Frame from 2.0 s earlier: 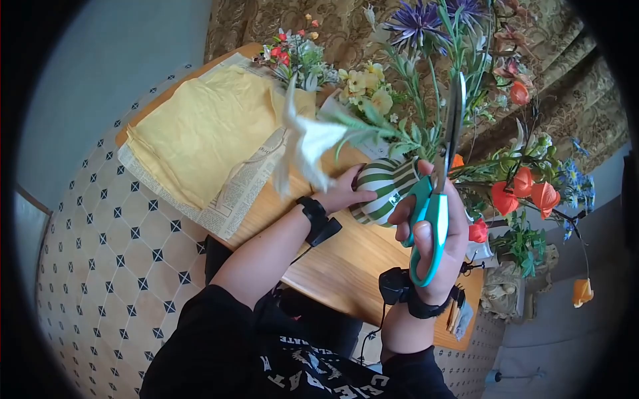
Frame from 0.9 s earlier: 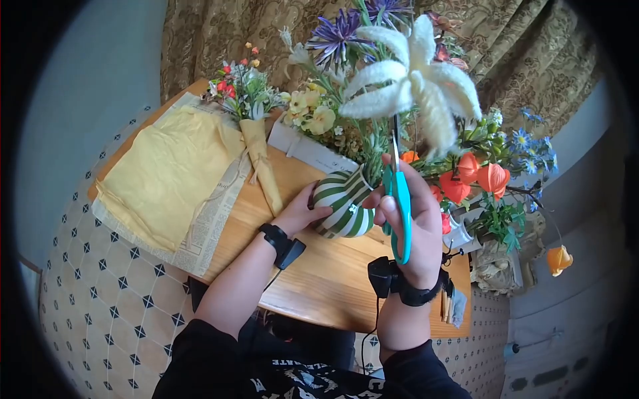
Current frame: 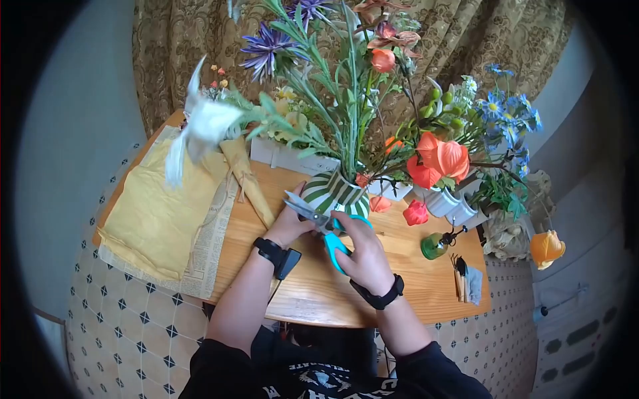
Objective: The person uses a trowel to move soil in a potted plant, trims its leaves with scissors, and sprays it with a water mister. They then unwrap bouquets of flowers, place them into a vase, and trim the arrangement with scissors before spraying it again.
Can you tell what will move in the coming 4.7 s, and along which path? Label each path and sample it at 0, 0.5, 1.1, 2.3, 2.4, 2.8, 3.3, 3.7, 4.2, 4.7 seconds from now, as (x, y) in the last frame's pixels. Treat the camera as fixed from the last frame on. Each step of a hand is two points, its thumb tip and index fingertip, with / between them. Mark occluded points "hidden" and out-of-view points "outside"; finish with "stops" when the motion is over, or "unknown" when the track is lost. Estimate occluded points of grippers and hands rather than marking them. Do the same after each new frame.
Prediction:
green and white striped vase: (332, 198) (335, 201) (341, 196) (351, 209) (350, 209) (338, 213) (332, 210) (329, 213) (327, 212) (324, 212)
teal-handled scissors: (327, 225) (347, 223) (356, 214) (373, 209) (372, 207) (364, 204) (371, 208) (373, 212) (377, 212) (377, 223)
bunch of white lilies and purple flowers: (310, 100) (307, 106) (345, 125) (358, 128) (359, 128) (341, 119) (323, 106) (315, 97) (301, 94) (294, 101)
left hand: (322, 222)/(306, 183) (324, 222)/(304, 185) (337, 227)/(314, 189) (337, 230)/(307, 190) (336, 232)/(307, 191) (334, 230)/(313, 190) (330, 231)/(315, 201) (329, 233)/(322, 210) (331, 233)/(323, 207) (315, 221)/(304, 183)
right hand: (336, 246)/(337, 215) (354, 242)/(356, 216) (366, 243)/(373, 213) (376, 228)/(377, 196) (378, 228)/(378, 195) (374, 228)/(379, 200) (376, 229)/(383, 201) (376, 231)/(386, 201) (379, 231)/(388, 203) (381, 238)/(388, 213)

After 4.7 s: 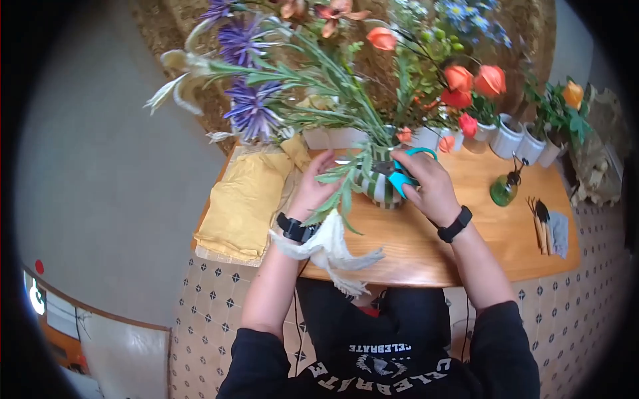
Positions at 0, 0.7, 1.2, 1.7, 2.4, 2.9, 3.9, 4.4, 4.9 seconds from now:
teal-handled scissors: (393, 169) (430, 189) (428, 191) (429, 189) (428, 188) (426, 190) stops
bunch of white lilies and purple flowers: (295, 95) (294, 98) (287, 94) (287, 98) (293, 91) (288, 85) (288, 79) (292, 90) (295, 93)
left hand: (346, 181)/(334, 153) (384, 142)/(381, 123) (386, 135)/(380, 117) (370, 140)/(363, 130) (374, 116)/(354, 100) (363, 96)/(349, 85) (354, 95)/(345, 83) (350, 117)/(346, 112) (362, 117)/(361, 107)
right hand: (406, 183)/(397, 155) (436, 203)/(433, 176) (437, 206)/(433, 178) (437, 204)/(433, 176) (435, 204)/(433, 176) (434, 205)/(430, 178) stops

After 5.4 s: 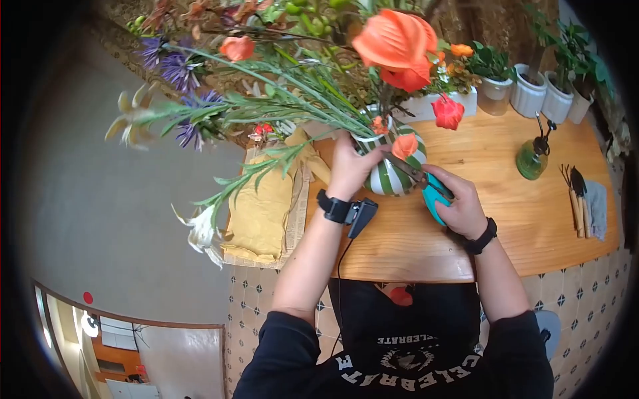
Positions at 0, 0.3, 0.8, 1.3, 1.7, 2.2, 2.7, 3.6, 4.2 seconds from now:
teal-handled scissors: (424, 182) (430, 180) (448, 164) (455, 203) (538, 224) (551, 233) (560, 226) stops
bunch of white lilies and purple flowers: (255, 105) (245, 110) (232, 119) (226, 123) (214, 121) (227, 115) (246, 116) (278, 110) (252, 109)
left hand: (385, 149)/(366, 125) (388, 148)/(365, 125) (386, 149)/(357, 127) (384, 149)/(354, 126) (382, 150)/(357, 125) (385, 149)/(353, 124) (384, 147)/(364, 130) (378, 141)/(364, 126) (383, 143)/(363, 123)
right hand: (438, 199)/(426, 167) (434, 197)/(428, 164) (434, 181)/(437, 153) (446, 222)/(453, 183) (527, 241)/(532, 220) (553, 254)/(555, 227) (561, 245)/(570, 225) (545, 229)/(548, 218) (552, 152)/(560, 140)

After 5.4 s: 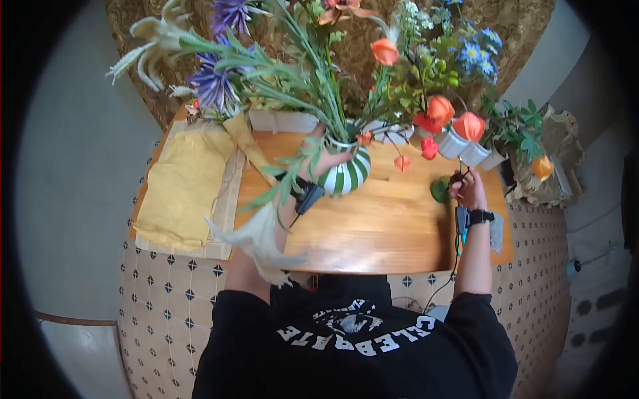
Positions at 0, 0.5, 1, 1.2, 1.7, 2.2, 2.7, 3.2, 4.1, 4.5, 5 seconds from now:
green and white striped vase: (343, 168) (350, 146) (346, 150) (351, 147) (343, 144) stops
green glass water mister: (444, 188) (444, 188) (445, 188) (441, 193) (501, 190) (576, 84) (544, 69) (550, 104) (406, 226) (409, 193) (382, 211)
bunch of white lilies and purple flowers: (262, 85) (290, 70) (302, 65) (300, 67) (304, 77) stops
left hand: (352, 156)/(338, 121) (357, 134)/(340, 110) (358, 134)/(340, 110) (352, 145)/(329, 113) (303, 171)/(301, 166) (304, 173)/(304, 169) (304, 173)/(305, 170) stops
right hand: (471, 166)/(456, 172) (471, 166)/(456, 172) (472, 166)/(456, 172) (474, 171)/(456, 178) (542, 161)/(517, 171) unknown

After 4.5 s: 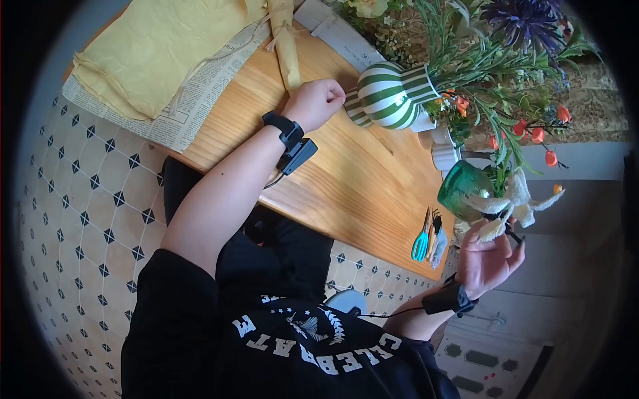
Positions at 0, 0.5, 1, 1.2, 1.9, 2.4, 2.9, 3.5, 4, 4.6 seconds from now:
green glass water mister: (467, 194) (432, 193) (384, 216) (380, 196) (360, 133) (348, 144) (344, 117) (411, 95) (546, 73) (549, 85)
left hand: (341, 99)/(339, 97) (342, 99)/(339, 97) (343, 99)/(340, 98) (343, 98)/(342, 96) (365, 149)/(367, 133) (349, 146)/(350, 133) (336, 151)/(336, 139) (353, 113)/(338, 133) unknown
right hand: (527, 245)/(509, 255) (500, 239)/(482, 212) (438, 224)/(419, 199) (415, 199)/(410, 176) (346, 150)/(342, 130) (329, 162)/(334, 135) (400, 132)/(402, 119) (389, 136)/(385, 135) (375, 143)/(371, 150) (378, 140)/(372, 145)

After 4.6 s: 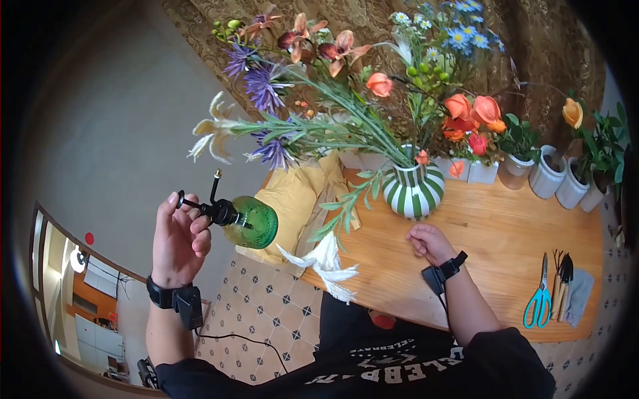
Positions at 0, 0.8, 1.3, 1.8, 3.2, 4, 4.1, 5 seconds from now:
green glass water mister: (247, 221) (320, 202) (339, 237) (315, 228) (270, 195) (304, 217) (291, 216) (260, 204)
left hand: (175, 190)/(191, 198) (226, 166)/(258, 158) (268, 224)/(287, 223) (248, 221)/(272, 220) (180, 129)/(208, 140) (261, 190)/(250, 133) (259, 187)/(247, 133) (246, 171)/(224, 142)

